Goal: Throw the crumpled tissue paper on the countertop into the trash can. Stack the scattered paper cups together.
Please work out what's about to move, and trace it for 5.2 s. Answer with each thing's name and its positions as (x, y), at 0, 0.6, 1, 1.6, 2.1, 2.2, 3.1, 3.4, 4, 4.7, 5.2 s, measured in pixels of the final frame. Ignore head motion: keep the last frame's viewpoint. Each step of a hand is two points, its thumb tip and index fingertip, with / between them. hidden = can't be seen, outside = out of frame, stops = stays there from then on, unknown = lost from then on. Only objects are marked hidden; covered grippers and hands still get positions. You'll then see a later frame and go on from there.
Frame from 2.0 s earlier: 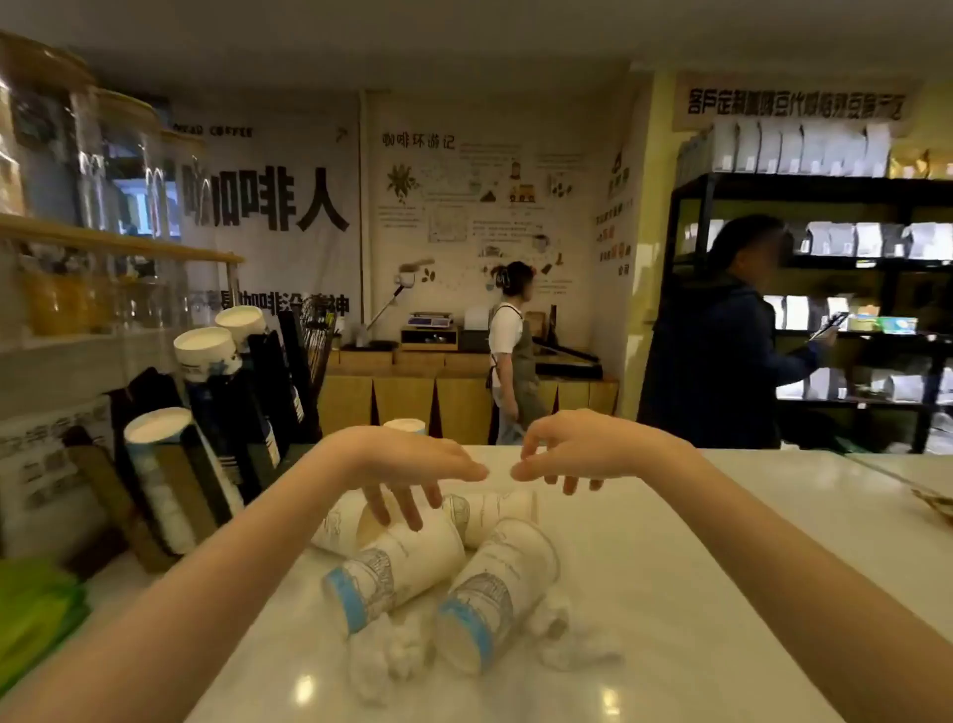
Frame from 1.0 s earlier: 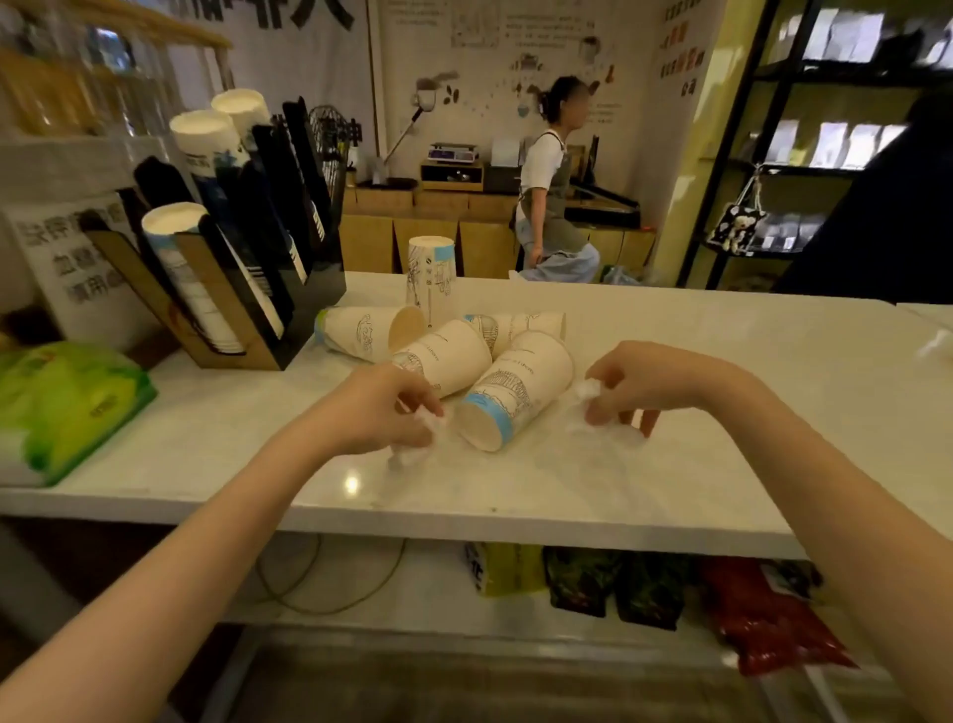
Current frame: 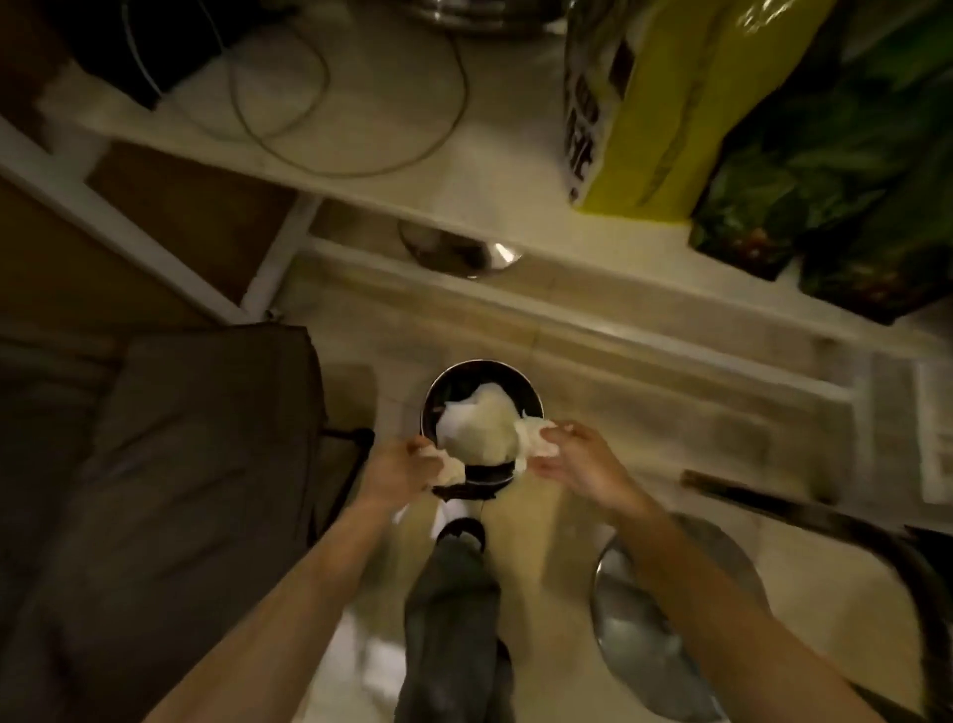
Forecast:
crumpled white tissue: (442, 467) (462, 441) hidden hidden hidden hidden hidden hidden hidden hidden hidden
crumpled white tissue: (532, 443) (493, 442) hidden hidden hidden hidden hidden hidden hidden hidden hidden
left hand: (439, 465)/(437, 460) (472, 453)/(458, 429) (477, 458)/(472, 434) unknown
right hand: (538, 439)/(536, 436) (497, 426)/(513, 423) (520, 416)/(514, 413) unknown

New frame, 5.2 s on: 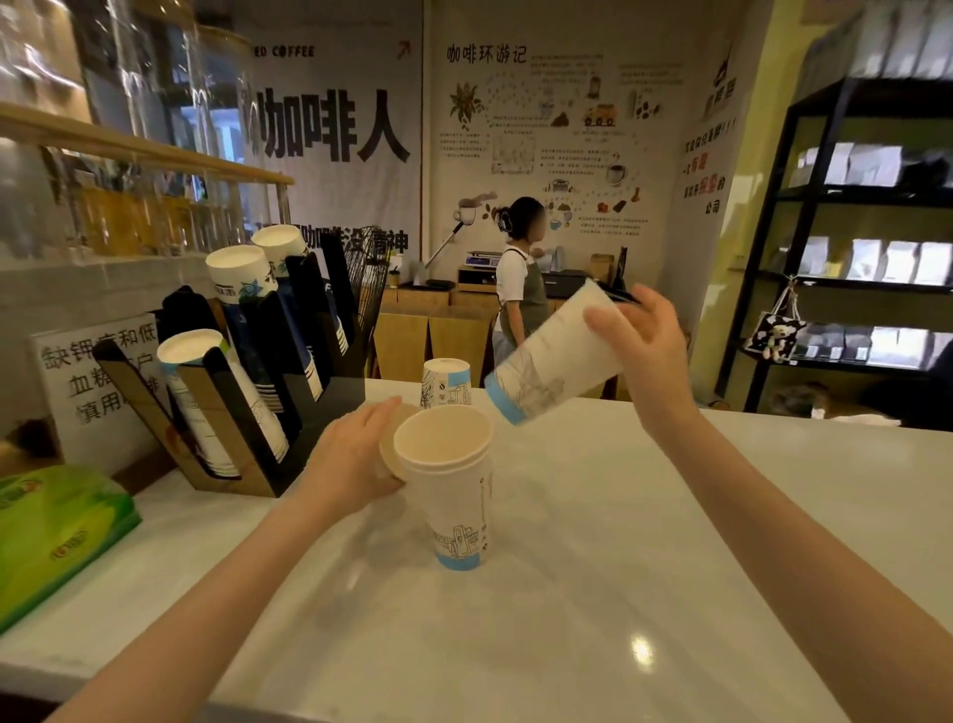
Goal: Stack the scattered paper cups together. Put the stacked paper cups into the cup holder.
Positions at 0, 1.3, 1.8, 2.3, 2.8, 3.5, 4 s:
white paper cup with blue base: (451, 499) (462, 506) (462, 500) (481, 396) (474, 299) (442, 398) (459, 392)
white paper cup with blue base: (557, 355) (466, 433) hidden hidden hidden hidden hidden
white paper cup with blue base: (390, 441) (464, 382) (467, 416) hidden hidden hidden hidden
white paper cup with blue patch: (445, 383) (445, 383) (445, 383) (445, 383) (445, 383) (447, 460) (433, 447)
left hand: (415, 479)/(399, 392) (485, 389)/(436, 318) (495, 458)/(439, 381) (443, 348)/(436, 312) (457, 356)/(436, 309) (454, 446)/(409, 420) (456, 456)/(418, 414)
right hand: (588, 307)/(633, 280) (448, 481)/(470, 389) (446, 517)/(459, 426) (493, 440)/(517, 377) (476, 269)/(515, 216) (431, 363)/(446, 330) (476, 344)/(486, 336)

